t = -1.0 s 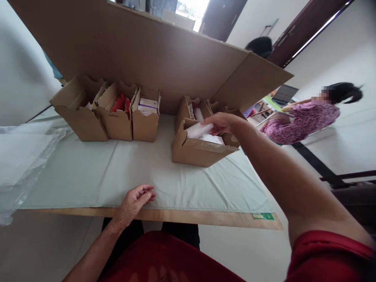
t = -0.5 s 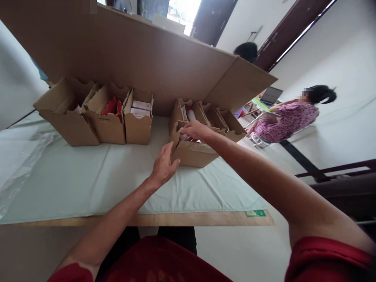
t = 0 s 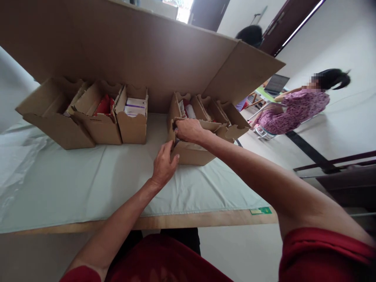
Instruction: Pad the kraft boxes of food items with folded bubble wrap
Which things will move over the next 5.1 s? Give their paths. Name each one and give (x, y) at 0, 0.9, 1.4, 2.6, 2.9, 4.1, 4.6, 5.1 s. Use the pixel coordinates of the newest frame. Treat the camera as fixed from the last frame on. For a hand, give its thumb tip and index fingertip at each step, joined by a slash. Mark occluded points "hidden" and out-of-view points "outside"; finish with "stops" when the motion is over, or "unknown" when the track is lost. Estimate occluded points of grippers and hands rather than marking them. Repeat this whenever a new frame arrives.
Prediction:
small roll of bubble wrap: (177, 136) (187, 136) (187, 136) (144, 124) (147, 171) (148, 160) (163, 128) hidden
kraft box with white and brown carton: (197, 147) (197, 147) (198, 148) (186, 139) (176, 168) (157, 148) (166, 126) (163, 112)
left hand: (175, 155)/(175, 141) (174, 160)/(166, 141) (176, 154)/(169, 140) (148, 164)/(143, 139) (157, 204)/(145, 181) (152, 179)/(140, 170) (162, 151)/(149, 139) (159, 147)/(150, 133)
right hand: (175, 130)/(177, 129) (238, 167)/(235, 162) (214, 156)/(213, 148) (217, 161)/(218, 146) (200, 170)/(196, 158) (176, 159)/(171, 147) (178, 156)/(177, 145) (173, 165)/(171, 157)

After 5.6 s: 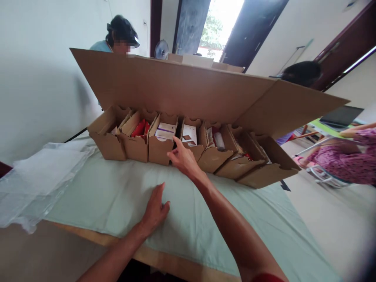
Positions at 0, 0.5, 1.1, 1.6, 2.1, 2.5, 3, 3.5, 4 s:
kraft box with white and purple cartons: (163, 139) (164, 162) (204, 227) (203, 194) (206, 184) (202, 178) (203, 177) (196, 187) (196, 187)
bubble wrap sheet: (48, 163) (48, 163) (48, 163) (48, 163) (48, 163) (48, 163) (42, 175) (148, 237) (149, 242)
left hand: (167, 202)/(165, 185) (151, 196)/(145, 184) (149, 216)/(154, 196) (160, 196)/(160, 178) (127, 198)/(127, 185) (37, 204)/(35, 190) (45, 201)/(56, 195) outside (103, 276)/(116, 247)
right hand: (169, 155)/(171, 140) (181, 178)/(176, 180) (241, 260)/(231, 237) (218, 217)/(218, 209) (202, 211)/(209, 208) (200, 202)/(209, 204) (204, 208)/(209, 204) (188, 242)/(182, 220) (182, 259)/(179, 256)

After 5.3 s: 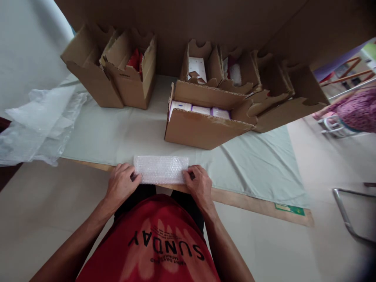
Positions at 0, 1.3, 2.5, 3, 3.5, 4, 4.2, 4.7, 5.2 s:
bubble wrap sheet: (161, 169) (165, 171) (156, 182) (229, 76) (211, 104) (204, 110) (207, 110) (209, 112) (207, 109)
left hand: (137, 173)/(132, 179) (160, 178)/(162, 162) (134, 182)/(134, 182) (178, 86)/(175, 92) (176, 103)/(172, 104) unknown
right hand: (186, 171)/(186, 174) (174, 177)/(176, 161) (184, 175)/(185, 175) (297, 76)/(291, 74) (244, 101)/(233, 103) (232, 105)/(225, 108) (240, 103)/(234, 103) (230, 113)/(228, 112) (240, 133)/(250, 113)

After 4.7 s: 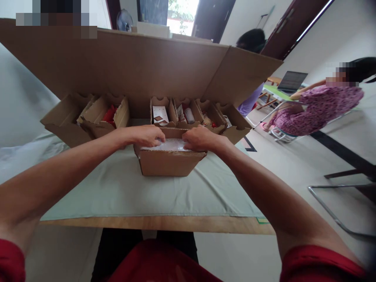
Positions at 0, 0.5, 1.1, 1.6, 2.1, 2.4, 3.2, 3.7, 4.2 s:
kraft box with white and purple cartons: (170, 154) (170, 153) (167, 142) (170, 145) (166, 140) (161, 137) (126, 165) (124, 155) (134, 130)
bubble wrap sheet: (171, 145) (168, 144) (165, 131) (168, 128) (164, 123) (159, 122) (126, 163) (125, 153) (134, 123)
left hand: (158, 143)/(165, 145) (147, 163)/(136, 143) (136, 156)/(127, 134) (133, 153)/(128, 129) (127, 153)/(122, 129) (125, 153)/(120, 130) (121, 203)/(96, 189) (129, 190)/(104, 178) unknown
right hand: (187, 144)/(186, 143) (196, 159)/(201, 142) (195, 152)/(207, 133) (204, 149)/(201, 135) (201, 149)/(195, 137) (199, 149)/(194, 134) (152, 144)/(149, 136) (144, 144)/(145, 134) (150, 147)/(145, 141)

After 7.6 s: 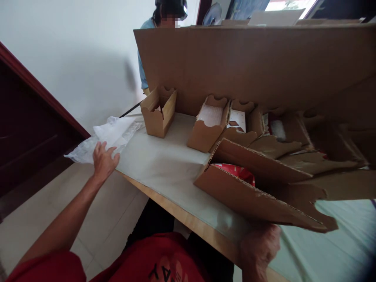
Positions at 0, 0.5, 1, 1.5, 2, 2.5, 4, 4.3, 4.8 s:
kraft box with red snack packets: (256, 188) (247, 184) (247, 186) (245, 186) (257, 181) (257, 181) (319, 197) (315, 193) (315, 193)
bubble wrap sheet: (117, 135) (106, 139) (139, 147) (177, 155) (180, 162) (178, 187) (184, 190) (184, 189) (182, 188)
left hand: (120, 153)/(120, 150) (107, 154)/(106, 159) unknown
right hand: (257, 220)/(256, 217) (250, 214)/(256, 213) (246, 213)/(255, 211) (248, 217)/(252, 216) (265, 222)/(273, 216) (193, 208)/(180, 198) (313, 221)/(326, 217) (288, 236)/(293, 229) (205, 222)/(208, 214)

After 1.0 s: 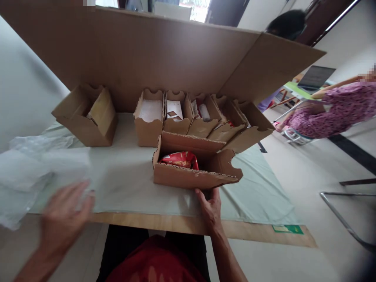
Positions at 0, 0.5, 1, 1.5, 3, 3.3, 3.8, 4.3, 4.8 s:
kraft box with red snack packets: (193, 164) (191, 166) (197, 158) (197, 158) (233, 153) stops
bubble wrap sheet: (70, 168) (125, 161) (131, 167) (134, 195) (144, 193) (143, 192) (143, 191) (149, 183) (152, 183)
right hand: (197, 188)/(204, 181) (200, 190)/(203, 186) (210, 188)/(214, 180) (156, 207)/(140, 204) (234, 171)/(240, 165) (226, 189)/(228, 182) (171, 213)/(172, 203) (174, 205)/(174, 198) (180, 180)/(179, 187)

